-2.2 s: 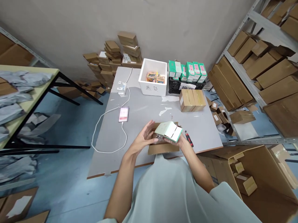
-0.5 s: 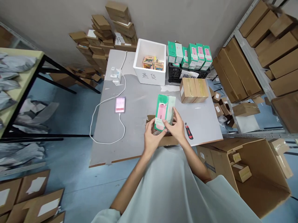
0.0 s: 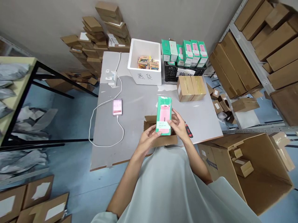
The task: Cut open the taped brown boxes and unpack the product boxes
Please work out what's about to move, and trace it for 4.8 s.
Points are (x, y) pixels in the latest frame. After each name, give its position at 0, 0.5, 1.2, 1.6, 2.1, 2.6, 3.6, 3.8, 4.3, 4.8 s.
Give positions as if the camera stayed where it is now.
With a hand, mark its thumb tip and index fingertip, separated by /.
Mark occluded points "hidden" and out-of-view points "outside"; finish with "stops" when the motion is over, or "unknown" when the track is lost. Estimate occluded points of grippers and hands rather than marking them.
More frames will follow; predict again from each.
green and pink product box: (164, 115) (166, 114) (163, 114) (161, 116) (162, 114) (157, 115) (159, 116) (159, 117) (158, 116) (161, 120)
left hand: (161, 131)/(160, 125) (165, 132)/(159, 123) (166, 132)/(154, 119) (161, 133)/(159, 125) (161, 131)/(153, 123) (158, 129)/(149, 124) (162, 131)/(153, 124) (156, 130)/(154, 125) (161, 130)/(150, 122) (158, 133)/(154, 127)
right hand: (166, 121)/(169, 109) (164, 121)/(171, 108) (161, 123)/(170, 107) (164, 123)/(166, 109) (162, 123)/(168, 107) (162, 123)/(167, 108) (155, 126)/(165, 109) (159, 125)/(164, 110) (158, 124)/(168, 108) (162, 126)/(170, 108)

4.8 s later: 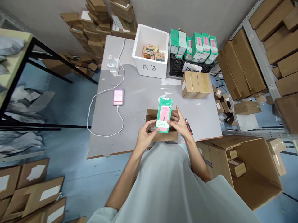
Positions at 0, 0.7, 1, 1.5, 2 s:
green and pink product box: (164, 115) (152, 132) (160, 128) (168, 119) (176, 117)
right hand: (165, 121)/(174, 104) (154, 148)/(153, 134) (160, 138)/(165, 126) (178, 112)/(173, 117) (180, 116)/(176, 118)

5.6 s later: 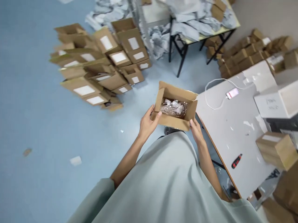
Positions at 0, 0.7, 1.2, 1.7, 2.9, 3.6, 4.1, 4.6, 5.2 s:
open brown box with plastic wrap: (175, 107) (94, 54) (91, 39) (106, 54) (92, 34) hidden hidden hidden hidden
left hand: (161, 112)/(155, 105) (97, 71)/(99, 77) (96, 54)/(99, 60) (109, 65)/(110, 68) (94, 57)/(97, 62) (173, 124)/(175, 119) (219, 157)/(215, 150) (277, 176)/(277, 172) (285, 174)/(276, 165)
right hand: (190, 119)/(187, 112) (120, 53)/(124, 61) (109, 39)/(118, 48) (118, 52)/(126, 59) (107, 55)/(117, 62) (172, 148)/(177, 138) (221, 192)/(223, 182) (285, 214)/(281, 207) (292, 167)/(290, 164)

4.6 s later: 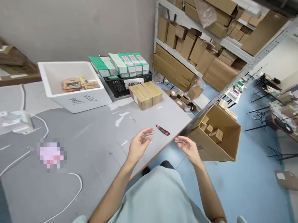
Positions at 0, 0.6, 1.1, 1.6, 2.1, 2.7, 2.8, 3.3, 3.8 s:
taped brown box with white label: (152, 92) (152, 92) (152, 91) (170, 105) (133, 143) (132, 155) (132, 154) (132, 148) (134, 147)
left hand: (152, 138)/(151, 130) (154, 118)/(150, 118) (156, 120)/(153, 123) (148, 124)/(146, 127) (115, 155)/(111, 154) (128, 172)/(119, 166) (127, 171)/(119, 166) (121, 162)/(118, 160) (131, 165)/(121, 163)
right hand: (178, 145)/(177, 138) (154, 95)/(154, 93) (152, 94)/(158, 91) (173, 110)/(175, 110) (152, 147)/(142, 135) (148, 155)/(152, 137) (145, 155)/(149, 140) (143, 141)/(144, 139) (153, 136)/(151, 139)

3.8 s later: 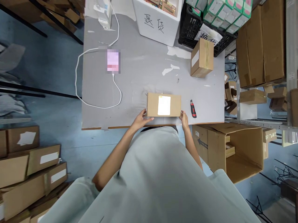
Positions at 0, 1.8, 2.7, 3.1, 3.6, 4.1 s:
taped brown box with white label: (164, 105) (161, 104) (158, 100) (159, 103) (159, 102) (170, 102)
left hand: (155, 118)/(148, 108) (148, 115)/(146, 107) (145, 112)/(142, 105) (143, 106)/(141, 102) (139, 99)/(141, 101) (153, 100)/(156, 105)
right hand: (184, 109)/(179, 110) (174, 112)/(174, 107) (172, 112)/(172, 109) (176, 105)/(176, 104) (167, 106)/(168, 100) (180, 103)/(185, 98)

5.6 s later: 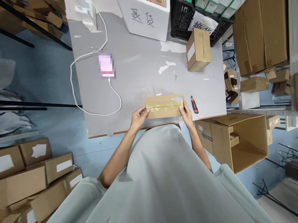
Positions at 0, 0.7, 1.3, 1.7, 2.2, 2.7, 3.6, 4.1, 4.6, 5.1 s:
taped brown box with white label: (164, 106) (156, 111) (162, 108) (159, 109) (168, 109) (172, 108) (191, 100) (198, 106) (184, 93) (172, 100)
left hand: (151, 109)/(149, 107) (138, 108)/(140, 112) (150, 111)/(148, 108) (145, 109)/(144, 106) (152, 109)/(151, 110) (158, 114)/(157, 108) (206, 112)/(204, 104) (222, 110)/(224, 102) (202, 99)/(194, 90) (168, 98)/(156, 91)
right hand: (180, 106)/(181, 99) (173, 105)/(172, 100) (176, 104)/(174, 99) (170, 108)/(167, 101) (186, 105)/(188, 100) (185, 108)/(184, 103) unknown

